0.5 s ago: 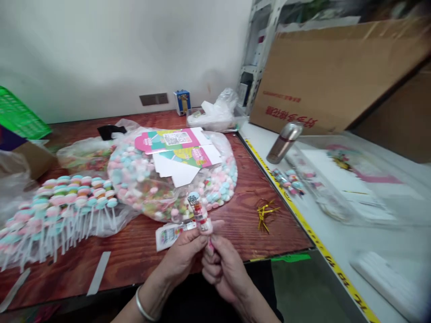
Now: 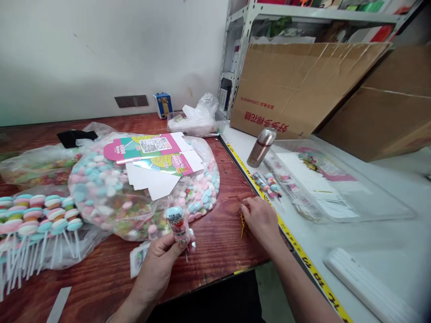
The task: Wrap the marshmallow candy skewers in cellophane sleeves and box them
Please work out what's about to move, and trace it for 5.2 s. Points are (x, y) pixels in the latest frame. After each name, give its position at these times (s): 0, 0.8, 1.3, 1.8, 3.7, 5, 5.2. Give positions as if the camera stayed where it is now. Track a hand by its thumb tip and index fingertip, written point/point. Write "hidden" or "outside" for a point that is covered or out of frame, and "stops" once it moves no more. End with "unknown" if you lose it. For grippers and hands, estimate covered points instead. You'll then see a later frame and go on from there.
marshmallow candy skewer: (181, 231) (190, 211) (185, 215) (188, 208) (71, 317) hidden hidden
printed cellophane sleeve: (179, 228) (193, 210) (189, 213) (189, 204) (73, 316) hidden hidden
gold twist tie: hidden (234, 179) (183, 225) (185, 224) hidden hidden hidden
left hand: (185, 238)/(190, 240) (176, 217)/(185, 219) (179, 226)/(186, 218) (183, 220)/(187, 219) outside/(90, 315) (29, 273)/(13, 263) (101, 257)/(109, 244)
right hand: (243, 205)/(240, 208) (231, 188)/(230, 190) (182, 226)/(184, 232) (189, 222)/(188, 222) unknown

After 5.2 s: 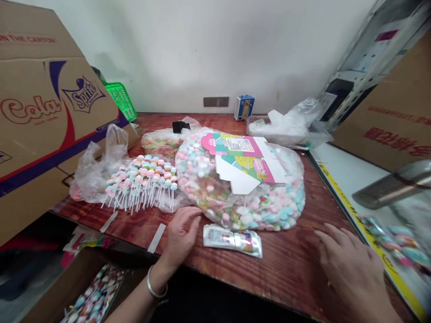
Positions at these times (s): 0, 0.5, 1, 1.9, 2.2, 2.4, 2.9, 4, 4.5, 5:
printed cellophane sleeve: hidden hidden hidden (292, 229) (256, 221) (254, 219) (239, 217) (227, 212) (225, 214) (200, 215)
left hand: (198, 217)/(203, 211) (230, 247)/(233, 233) (231, 247)/(232, 234) (273, 284)/(270, 244) (249, 218)/(251, 214) (246, 214)/(239, 200) (246, 218)/(244, 210) (222, 205)/(224, 213) (224, 209)/(222, 216) (200, 208)/(196, 215)
right hand: (323, 239)/(313, 233) (245, 241)/(242, 240) (246, 241)/(243, 242) (295, 244)/(296, 241) (277, 243)/(272, 237) (266, 231)/(272, 217) (256, 227)/(250, 219) (245, 229)/(251, 215) (238, 224)/(239, 218) (213, 217)/(211, 216)

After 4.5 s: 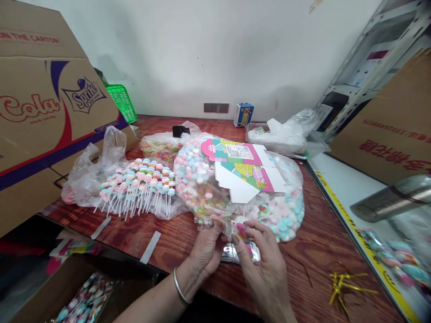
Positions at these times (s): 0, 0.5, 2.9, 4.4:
printed cellophane sleeve: (224, 225) (198, 225) (222, 222) hidden
left hand: (224, 220)/(221, 226) (198, 218)/(194, 224) (233, 214)/(229, 220) unknown
right hand: (238, 237)/(238, 230) (212, 228)/(209, 226) unknown

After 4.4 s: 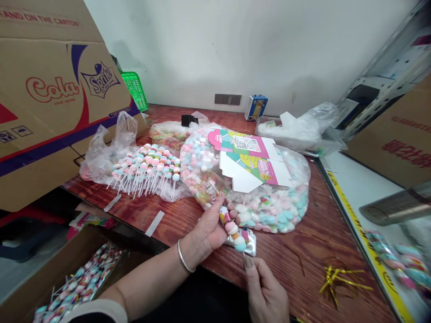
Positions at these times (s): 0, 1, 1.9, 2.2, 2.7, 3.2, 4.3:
printed cellophane sleeve: hidden (222, 202) (229, 212) (227, 215) (233, 215) (240, 209) (251, 214)
marshmallow candy skewer: (232, 230) (234, 227) (234, 224) (231, 225) (233, 215) (241, 212) (250, 219)
right hand: (247, 262)/(241, 268) (245, 255)/(242, 258) (246, 247)/(242, 244) (246, 258)/(241, 259) (243, 243)/(235, 246) (250, 244)/(251, 230) (291, 263)/(287, 259)

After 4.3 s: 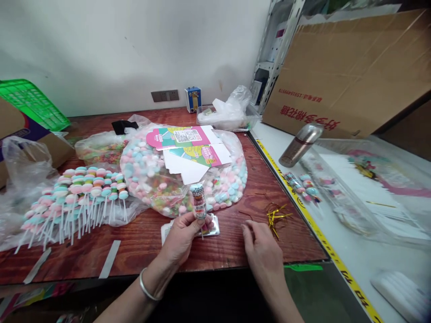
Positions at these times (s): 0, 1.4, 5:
left hand: (207, 218)/(209, 221) (192, 220)/(195, 218) outside
right hand: (243, 226)/(242, 224) (193, 225)/(194, 224) (207, 235)/(206, 236)

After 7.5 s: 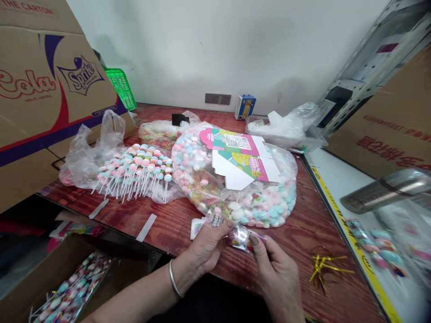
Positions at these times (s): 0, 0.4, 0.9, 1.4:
printed cellophane sleeve: (236, 231) (229, 223) (224, 226) (148, 205)
left hand: (233, 221)/(229, 221) (218, 211)/(214, 213) (224, 218)/(223, 217) (146, 195)/(148, 201)
right hand: (250, 237)/(246, 245) (250, 240)/(256, 226) (236, 238)/(233, 230) (181, 201)/(181, 199)

